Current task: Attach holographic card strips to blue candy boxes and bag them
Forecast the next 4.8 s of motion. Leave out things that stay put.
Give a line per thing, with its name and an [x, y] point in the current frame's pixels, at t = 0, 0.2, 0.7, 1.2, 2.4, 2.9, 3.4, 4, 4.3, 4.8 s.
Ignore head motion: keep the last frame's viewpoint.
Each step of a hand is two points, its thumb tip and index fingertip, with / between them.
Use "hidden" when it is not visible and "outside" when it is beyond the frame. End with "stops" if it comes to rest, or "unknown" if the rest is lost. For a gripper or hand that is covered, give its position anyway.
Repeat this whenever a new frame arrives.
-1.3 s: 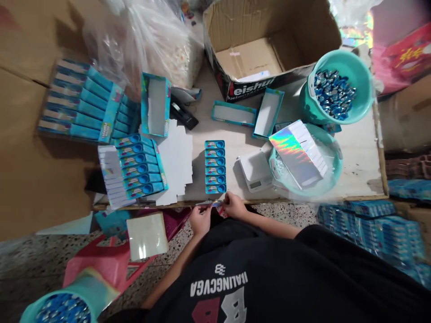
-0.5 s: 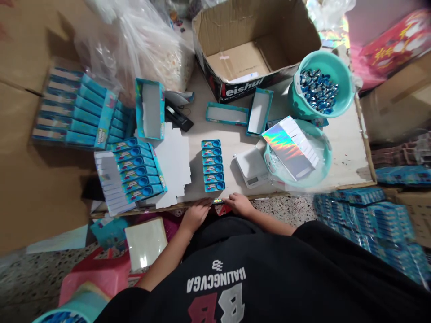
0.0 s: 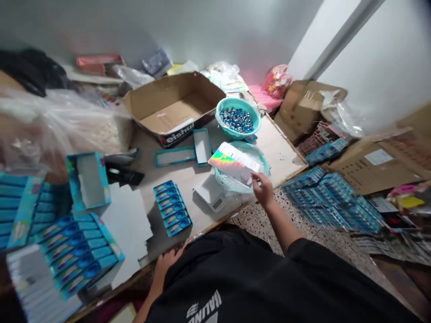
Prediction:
holographic sticker sheet: [234, 164] [234, 164] [234, 160] [213, 197] [217, 175] [217, 175] [217, 175] [235, 174] [235, 180] [207, 199]
right hand: [249, 180]/[244, 175] [252, 175]/[254, 163] [252, 169]/[249, 168] [221, 189]/[213, 187] [215, 194]/[211, 184] [184, 220]/[189, 222] [183, 218]/[193, 218] [245, 186]/[246, 182] [250, 184]/[246, 182] [233, 192]/[224, 189]

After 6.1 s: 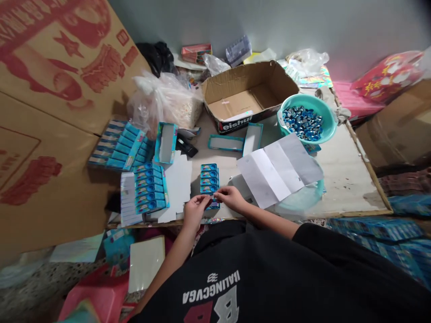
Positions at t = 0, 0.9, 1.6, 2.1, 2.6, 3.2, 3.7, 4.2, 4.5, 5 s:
holographic sticker sheet: [278, 170] [278, 170] [277, 172] [268, 180] [221, 182] [187, 189] [212, 236] [208, 194] [207, 203] [195, 192]
left hand: [210, 195]/[208, 197] [200, 193]/[198, 195] [239, 202]/[245, 197] [252, 178]/[248, 167] [208, 183]/[204, 169] [165, 170]/[182, 163] [180, 241]/[202, 188] [172, 200]/[194, 186] [155, 198]/[163, 178] [117, 193]/[126, 148]
right hand: [212, 195]/[213, 198] [221, 192]/[228, 198] [275, 194]/[273, 186] [309, 197]/[290, 194] [306, 199]/[306, 187] [210, 233]/[191, 215] [247, 226]/[229, 234] [252, 182]/[232, 161] [250, 185]/[245, 180] [271, 164]/[273, 130]

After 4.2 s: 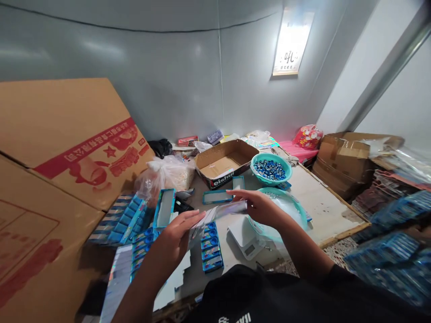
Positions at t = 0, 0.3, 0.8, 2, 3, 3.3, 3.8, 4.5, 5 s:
holographic sticker sheet: [218, 216] [218, 221] [211, 213] [209, 222] [211, 242] [214, 234] [249, 204] [275, 212] [275, 212]
small holographic strip: hidden hidden hidden hidden hidden hidden [208, 229] [211, 237] [211, 238]
left hand: [194, 228]/[208, 215] [183, 229]/[189, 212] [174, 217]/[166, 200] [178, 237]/[173, 228] [199, 236]/[211, 219] [207, 236]/[213, 220] [208, 233]/[201, 239] [208, 236]/[205, 242] [210, 237]/[208, 240]
right hand: [241, 204]/[227, 194] [240, 205]/[237, 202] [244, 187]/[243, 174] [247, 214]/[238, 200] [217, 227]/[219, 223] [220, 218]/[222, 216] [264, 200]/[266, 199] [216, 235]/[216, 230] [217, 235]/[219, 235]

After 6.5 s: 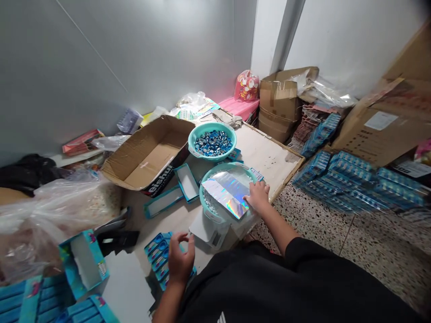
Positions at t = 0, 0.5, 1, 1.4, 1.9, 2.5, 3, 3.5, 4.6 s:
holographic sticker sheet: [228, 193] [229, 189] [171, 205] [87, 303] outside outside [190, 226] [221, 182] [239, 191]
small holographic strip: hidden hidden hidden hidden hidden hidden outside outside [109, 302]
left hand: [192, 237]/[186, 234] [226, 204]/[219, 199] [177, 232]/[173, 226] [122, 305]/[134, 285] outside outside outside outside [109, 300]/[127, 285]
right hand: [243, 195]/[248, 186] [229, 213]/[230, 202] [210, 233]/[201, 198] [143, 289]/[133, 286] outside outside unknown

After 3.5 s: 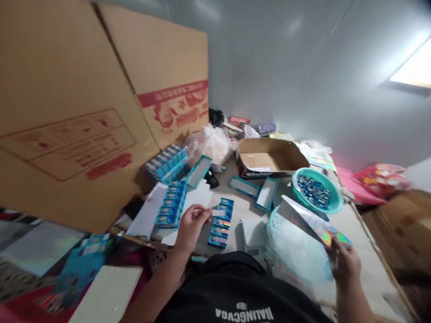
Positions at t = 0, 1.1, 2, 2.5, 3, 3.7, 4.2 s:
holographic sticker sheet: [315, 224] [318, 249] [318, 249] [316, 247] [299, 212] [243, 195] [253, 207]
small holographic strip: [218, 213] [232, 207] [227, 215] stops
left hand: [212, 208]/[204, 210] [229, 205]/[227, 207] [223, 213]/[215, 207] [228, 219]/[225, 215] [272, 221]/[267, 205] [246, 194]/[252, 197] [248, 212]/[255, 201]
right hand: [339, 240]/[340, 241] [237, 209]/[235, 215] [231, 213]/[232, 222] [327, 248]/[333, 247] [328, 238]/[323, 238] [267, 216]/[268, 197] [267, 216]/[261, 215]

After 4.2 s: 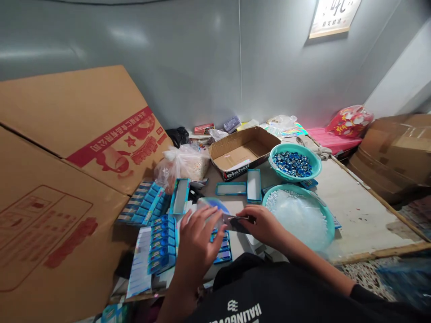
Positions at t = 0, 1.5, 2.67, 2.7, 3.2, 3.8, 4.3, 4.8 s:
holographic sticker sheet: [222, 218] [292, 204] [285, 200] [288, 201] [239, 207] [211, 216] [211, 248] [197, 251]
left hand: [218, 227]/[217, 213] [217, 218]/[213, 222] [208, 222]/[200, 220] [211, 224]/[201, 218] [233, 211]/[234, 206] [196, 223]/[180, 214] [209, 240]/[209, 243] [221, 239]/[225, 228]
right hand: [240, 219]/[235, 221] [221, 216]/[223, 220] [284, 206]/[287, 203] [293, 206]/[297, 203] [262, 211]/[253, 210] [231, 231]/[230, 227] [227, 244]/[219, 235] [222, 241]/[217, 240]

